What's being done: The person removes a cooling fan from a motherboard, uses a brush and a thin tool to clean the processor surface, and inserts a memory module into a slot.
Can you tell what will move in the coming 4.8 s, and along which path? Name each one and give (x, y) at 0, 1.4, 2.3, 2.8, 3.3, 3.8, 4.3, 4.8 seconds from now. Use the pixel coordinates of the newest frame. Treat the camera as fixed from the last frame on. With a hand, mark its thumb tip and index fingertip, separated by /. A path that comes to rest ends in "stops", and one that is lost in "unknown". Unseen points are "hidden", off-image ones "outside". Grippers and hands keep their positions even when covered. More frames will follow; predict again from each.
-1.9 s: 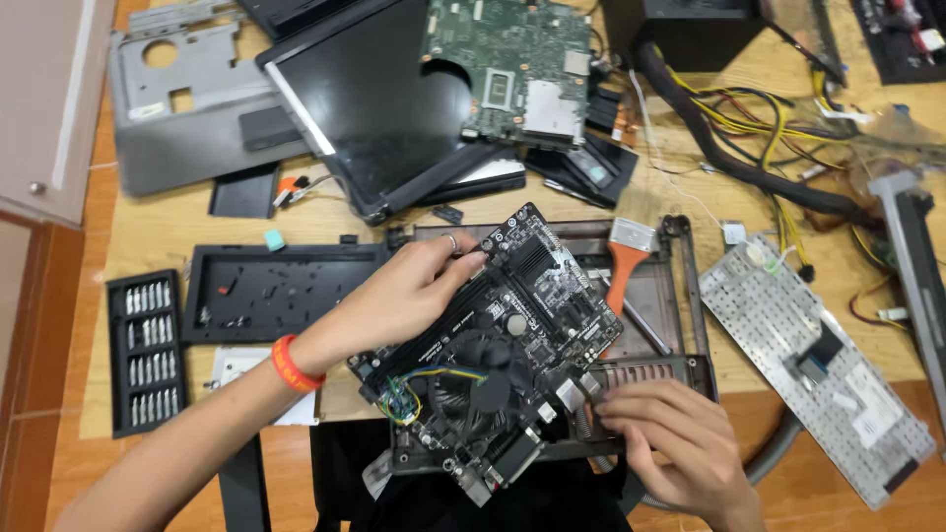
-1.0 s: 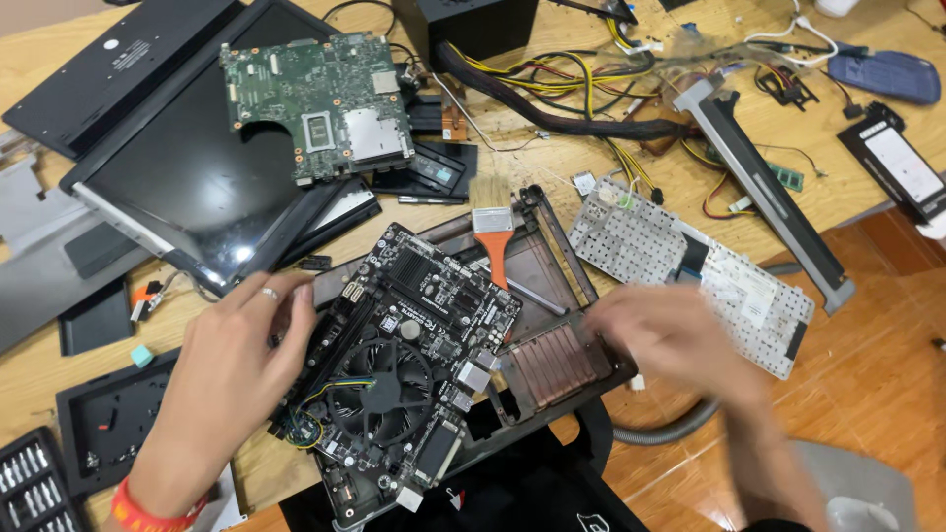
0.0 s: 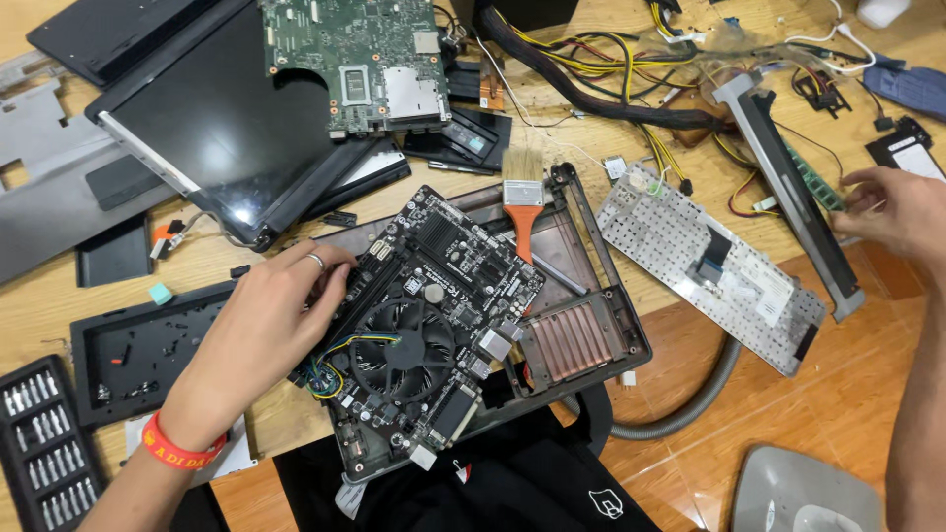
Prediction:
green memory module: (811, 180) (473, 320) (527, 282) (524, 288) (536, 280) stops
silver and black laptop trim strip: (791, 195) (791, 195) (791, 195) (791, 195) (793, 175) (760, 203) (728, 195) (716, 191)
left hand: (347, 274)/(347, 265) (425, 364)/(404, 306) (418, 379)/(394, 308) (403, 372)/(388, 303) (397, 369)/(387, 301) stops
right hand: (822, 213)/(841, 181) (533, 278)/(528, 272) (590, 271)/(572, 250) (563, 279)/(559, 249) (753, 194)/(803, 161) (717, 221)/(723, 167) (676, 206)/(692, 137) (670, 197)/(687, 144)

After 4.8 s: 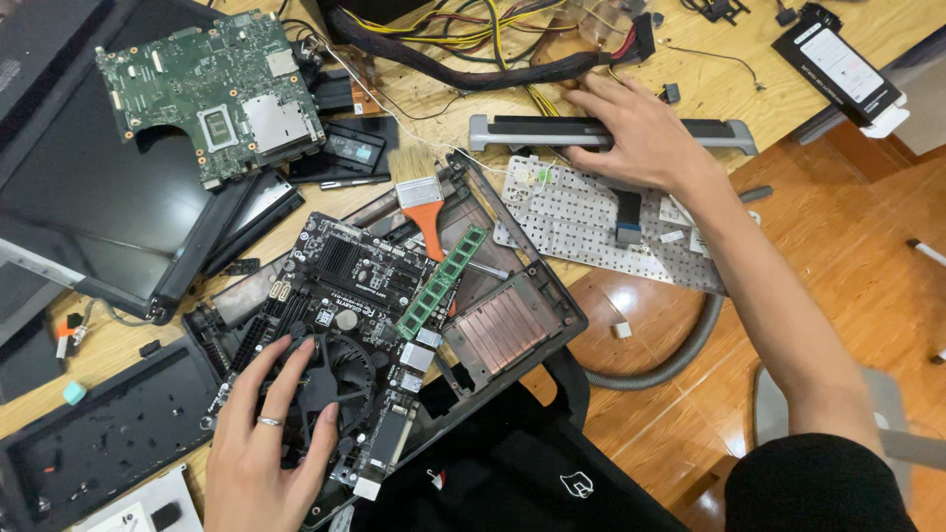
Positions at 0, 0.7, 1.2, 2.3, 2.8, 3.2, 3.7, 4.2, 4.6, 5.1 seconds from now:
black desktop motherboard: (331, 350) (331, 350) (331, 350) (331, 350) (331, 350) (331, 350) (331, 350) (331, 350) (331, 350) (311, 389)
black round cooling fan: (316, 387) (316, 387) (316, 387) (316, 387) (316, 387) (316, 387) (316, 387) (321, 411) (305, 415) (287, 425)
green memory module: (442, 281) (442, 281) (442, 281) (442, 281) (442, 281) (437, 306) (447, 251) (469, 252) stops
silver and black laptop trim strip: (612, 134) (589, 129) (612, 109) (636, 89) (612, 95) stops
silver laptop keyboard: (621, 223) (621, 223) (640, 207) (646, 178) (633, 187) stops
left hand: (330, 412)/(305, 345) (329, 414)/(305, 348) (330, 410)/(291, 349) (342, 415)/(305, 351) (333, 416)/(298, 371) (378, 473)/(273, 375) (367, 466)/(279, 384) (373, 469)/(283, 392) (375, 478)/(272, 383) (253, 489)/(224, 436)
right hand: (575, 153)/(577, 95) (565, 146)/(561, 96) (566, 238)/(552, 161) (580, 199)/(567, 168) (514, 241)/(493, 225) (442, 331)/(403, 298) (465, 259)/(443, 237) (403, 394)/(406, 367) (395, 388)/(391, 363) (390, 460)/(318, 465)

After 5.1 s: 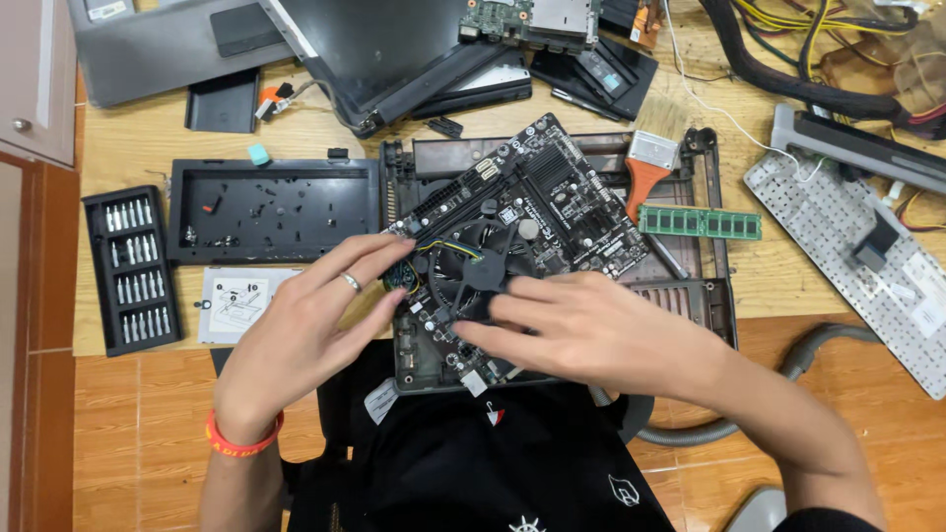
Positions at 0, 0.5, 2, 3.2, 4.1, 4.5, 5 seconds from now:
black round cooling fan: (482, 270) (491, 268) (493, 275) (497, 277) stops
left hand: (403, 299)/(411, 241) (387, 292)/(392, 248) (380, 288)/(382, 258) (410, 296)/(403, 264) (416, 305)/(421, 262) (418, 296)/(423, 258) (413, 289)/(419, 253)
right hand: (526, 357)/(466, 319) (508, 351)/(474, 321) (435, 275)/(432, 247) (519, 341)/(453, 216) (539, 236)/(499, 207) (515, 234)/(503, 211) (517, 232)/(502, 208)

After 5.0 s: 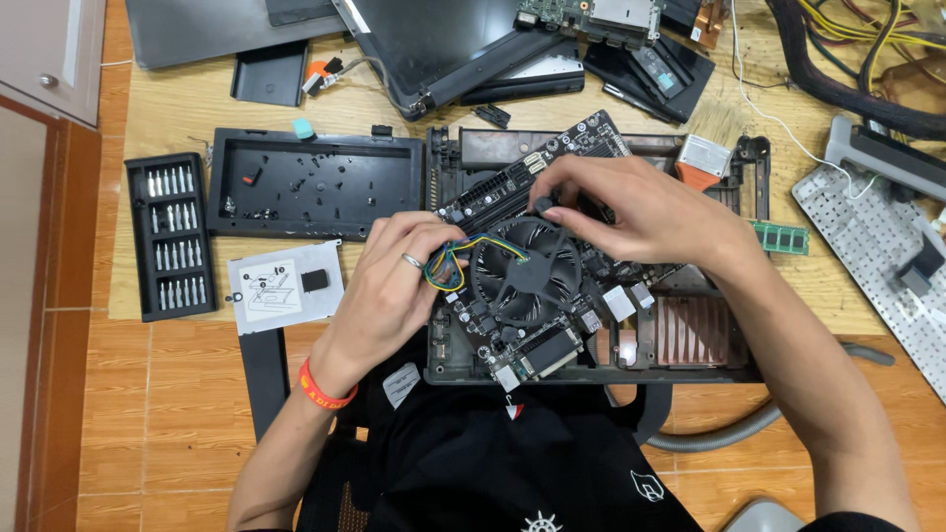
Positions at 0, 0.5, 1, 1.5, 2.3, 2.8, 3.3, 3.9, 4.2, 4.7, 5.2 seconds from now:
black round cooling fan: (528, 270) (502, 273) (290, 163) (313, 157) stops
metal socket retention plate with lever: hidden hidden (520, 272) (520, 272) (520, 272) (520, 272) (520, 272) (524, 276) (525, 277) (538, 280) (524, 277)
left hand: (442, 272)/(453, 235) (425, 241)/(422, 218) (198, 184)/(191, 165) (250, 182)/(231, 162) (481, 298)/(495, 252) (482, 309)/(508, 260) (511, 240)/(508, 188) (503, 237)/(506, 204) (507, 233)/(511, 217) (485, 329)/(492, 302) (475, 302)/(475, 269)
right hand: (554, 220)/(541, 194) (555, 282)/(521, 190) (562, 241)/(561, 216) (553, 246)/(548, 194) (555, 239)/(551, 157) (552, 240)/(552, 158) (559, 244)/(543, 159) (558, 242)/(547, 157) (562, 242)/(545, 162) (564, 241)/(549, 165) (566, 231)/(541, 163)

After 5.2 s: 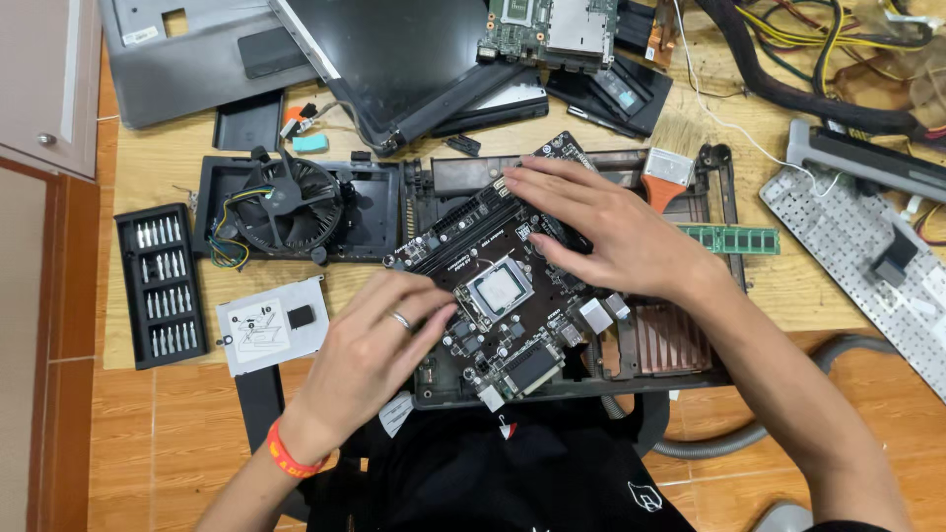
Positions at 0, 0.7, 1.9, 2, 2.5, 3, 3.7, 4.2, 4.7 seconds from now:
square processor chip: (500, 290) (500, 290) (494, 289) (496, 288) (505, 296) (505, 369) (482, 303) (481, 316) (462, 309)
orange-handled paintbrush: (665, 176) (665, 176) (665, 176) (665, 176) (665, 176) (665, 176) (665, 176) (678, 164) (705, 186)
metal socket retention plate with lever: (495, 291) (456, 322) (455, 317) (455, 316) (457, 314) (457, 306) hidden hidden hidden
left hand: (451, 319)/(448, 287) (444, 348)/(437, 312) (446, 335)/(439, 303) (446, 337)/(439, 305) (447, 336)/(440, 303) (508, 429)/(489, 330) (491, 335)/(478, 264) (487, 346)/(483, 286) (474, 337)/(464, 276)
right hand: (536, 243)/(506, 180) (528, 247)/(498, 182) (501, 315)/(484, 277) (506, 317)/(487, 270) (522, 316)/(494, 279) (545, 392)/(524, 400) (622, 256)/(589, 225) (691, 203)/(659, 165) (734, 178)/(747, 149)

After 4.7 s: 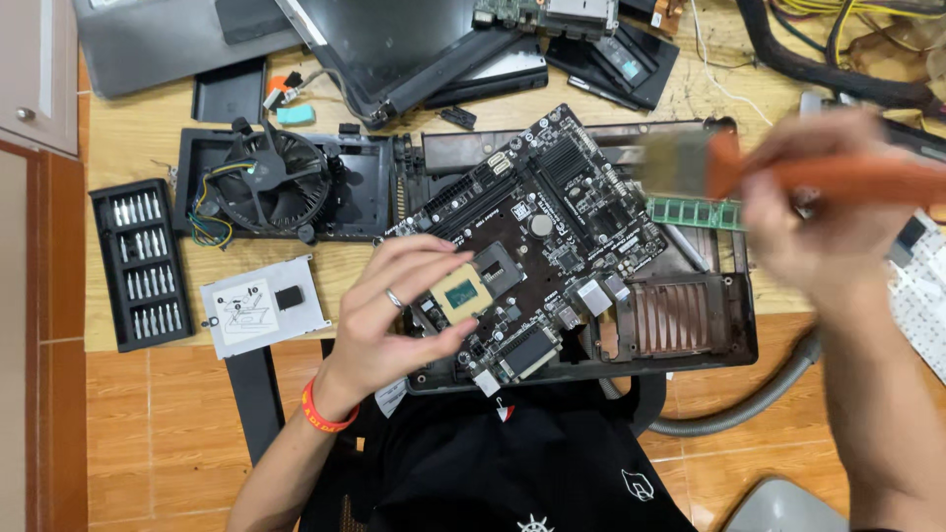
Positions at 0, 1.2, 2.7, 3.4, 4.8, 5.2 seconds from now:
orange-handled paintbrush: (724, 166) (543, 261) (526, 307) (544, 252) (672, 165) (658, 171)
thin silver screwdriver: (686, 248) (686, 248) (686, 248) (686, 248) (698, 218) (687, 248)
left hand: (473, 323)/(463, 260) (462, 314)/(451, 253) (459, 309)/(448, 247) (466, 313)/(447, 254) (459, 305)/(448, 241) (460, 310)/(452, 251)
right hand: (755, 157)/(771, 126) (512, 257)/(503, 237) (524, 267)/(491, 249) (526, 246)/(495, 205) (714, 251)/(725, 196) (694, 295)/(686, 254)

